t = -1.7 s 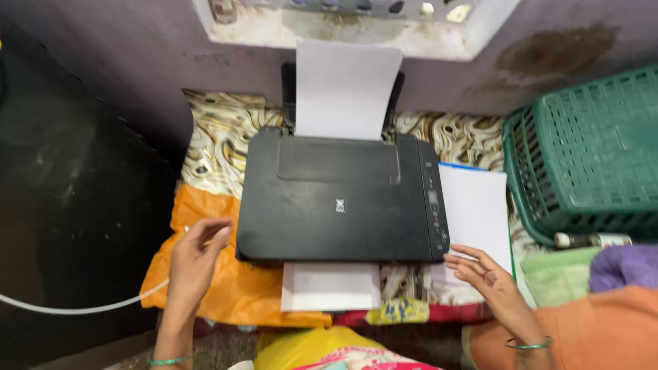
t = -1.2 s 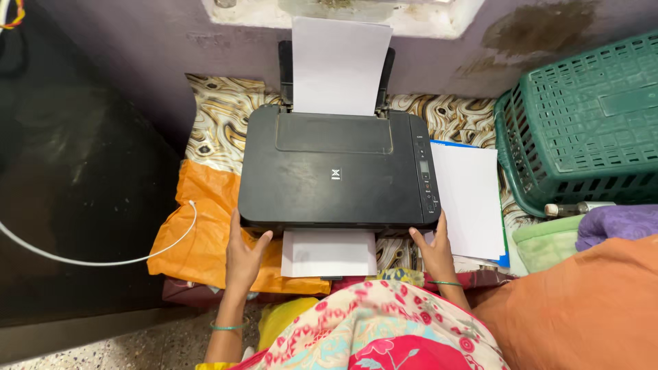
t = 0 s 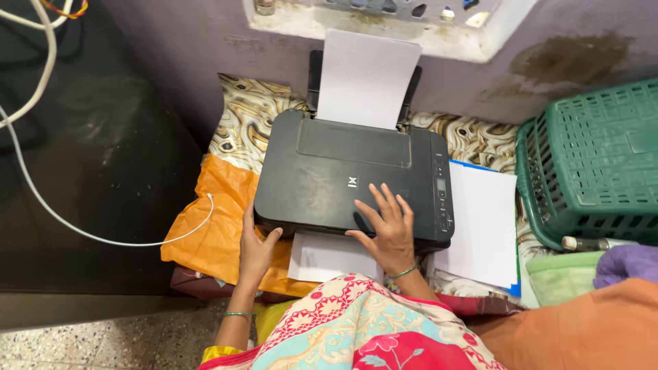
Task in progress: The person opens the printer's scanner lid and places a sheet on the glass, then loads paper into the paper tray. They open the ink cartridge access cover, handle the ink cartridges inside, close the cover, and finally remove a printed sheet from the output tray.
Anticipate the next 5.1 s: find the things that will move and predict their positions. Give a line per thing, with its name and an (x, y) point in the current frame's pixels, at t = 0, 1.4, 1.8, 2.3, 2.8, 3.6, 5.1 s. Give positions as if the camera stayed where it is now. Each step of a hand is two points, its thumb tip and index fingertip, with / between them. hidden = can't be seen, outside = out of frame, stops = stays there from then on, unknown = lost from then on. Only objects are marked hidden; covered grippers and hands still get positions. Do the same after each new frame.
black scanner lid: (347, 179) (372, 87) (373, 82) (371, 82) (371, 83) (367, 103) (373, 112)
left hand: (280, 229)/(252, 197) (287, 106)/(278, 58) (288, 101)/(276, 54) (290, 102)/(278, 55) (286, 102)/(276, 58) (272, 126)/(273, 84) (337, 229)/(320, 193)
right hand: (348, 232)/(358, 200) (382, 237)/(394, 205) (379, 237)/(392, 205) (375, 229)/(388, 197) (353, 234)/(359, 198) (489, 167)/(472, 145) (514, 150)/(504, 120)

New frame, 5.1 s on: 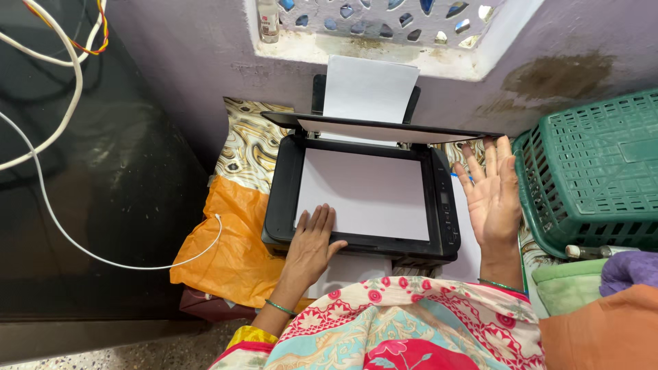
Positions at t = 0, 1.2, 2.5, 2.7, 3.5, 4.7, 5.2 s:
black scanner lid: (378, 129) (361, 186) (357, 163) stops
black Canon printer access cover: (363, 201) (363, 201) (363, 201) (363, 201) (363, 201) (366, 198) (371, 181)
left hand: (346, 242)/(329, 208) (258, 216)/(265, 206) (276, 217)/(267, 205) (277, 215)/(265, 204) (282, 222)/(264, 209) (319, 247)/(315, 237) (320, 235)/(306, 223)
right hand: (514, 161)/(502, 134) (457, 254)/(449, 241) (445, 230)/(451, 221) (446, 229)/(450, 220) (375, 261)/(381, 219) (381, 244)/(358, 221) (413, 221)/(421, 176)

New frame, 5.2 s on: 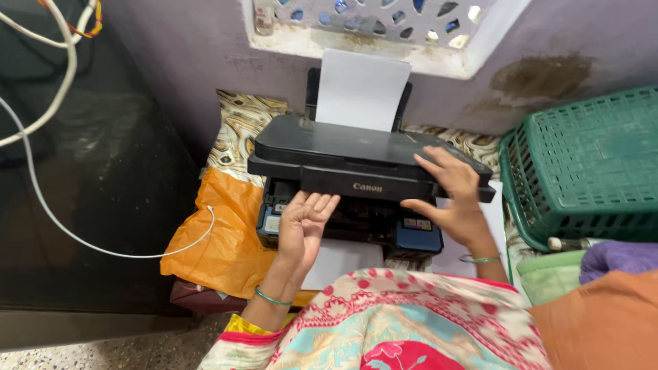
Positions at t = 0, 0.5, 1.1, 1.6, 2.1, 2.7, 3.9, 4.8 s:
small blue ink cover with white label: (271, 223) (271, 223) (271, 223) (271, 223) (271, 223) (271, 223) (282, 224) (279, 205)
left hand: (320, 217)/(306, 205) (320, 219)/(303, 207) (265, 188)/(270, 175) (269, 170)/(269, 164) (270, 169)/(271, 166) (267, 174)/(268, 162) (287, 236)/(278, 214) (284, 206)/(267, 202)
right hand: (410, 205)/(420, 161) (496, 226)/(565, 151) (375, 202)/(359, 163) (375, 202)/(359, 163) (374, 210)/(359, 175) (375, 202)/(358, 164) (365, 221)/(354, 194) (296, 236)/(292, 223)

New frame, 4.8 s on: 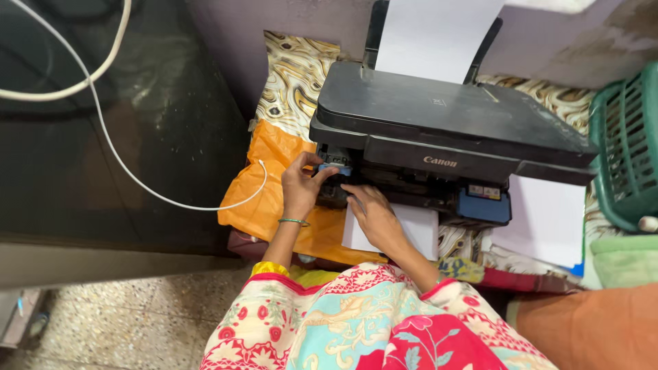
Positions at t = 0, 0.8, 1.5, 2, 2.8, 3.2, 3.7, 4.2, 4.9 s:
left hand: (336, 169)/(318, 163) (319, 173)/(322, 163) (318, 170)/(322, 159) (323, 169)/(321, 160) (322, 170)/(321, 162) (321, 177)/(318, 174) (317, 183)/(313, 178) (440, 217)/(446, 199) (480, 201)/(475, 192)
right hand: (349, 202)/(345, 188) (330, 188)/(337, 186) (330, 186)/(335, 185) (330, 192)/(332, 184) (336, 196)/(332, 187) (355, 190)/(360, 181) (359, 205)/(352, 183) (485, 228)/(495, 209) (510, 209)/(525, 194)

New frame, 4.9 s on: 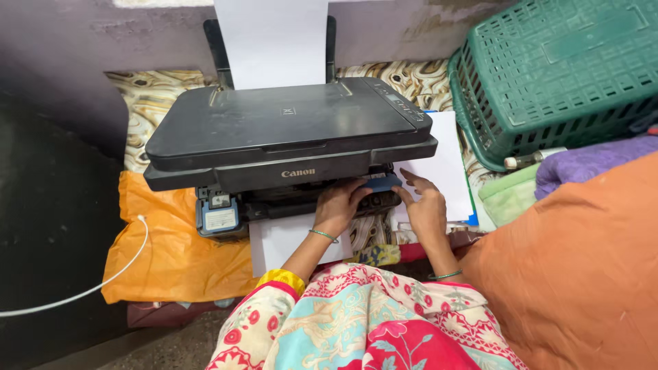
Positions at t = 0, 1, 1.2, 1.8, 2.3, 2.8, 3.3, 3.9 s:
right hand: (396, 189)/(404, 171) (392, 197)/(395, 193) (389, 198)/(398, 195) (394, 198)/(395, 192) (381, 201)/(385, 195) (374, 201)/(377, 195) (370, 203)/(371, 196) (380, 200)/(374, 191)

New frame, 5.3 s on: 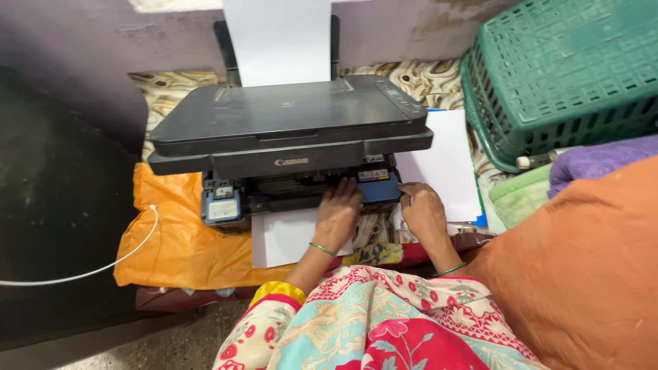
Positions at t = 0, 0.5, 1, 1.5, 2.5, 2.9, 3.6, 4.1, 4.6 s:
small blue ink cover with white label: (222, 208) (222, 208) (222, 208) (222, 208) (222, 208) (222, 208) (227, 213) (228, 200) (238, 189)
left hand: (355, 209)/(358, 190) (312, 202)/(307, 172) (298, 204)/(302, 180) (299, 180)/(300, 167) (283, 190)/(281, 180) (237, 227)/(222, 198) (222, 227)/(199, 198) (216, 200)/(201, 189) (219, 185)/(205, 182)
right hand: (406, 195)/(401, 187) (327, 202)/(325, 175) (316, 182)/(319, 173) (312, 177)/(308, 167) (315, 193)/(313, 178) (333, 212)/(348, 182) (237, 230)/(233, 206) (245, 213)/(245, 188) (234, 237)/(224, 209)

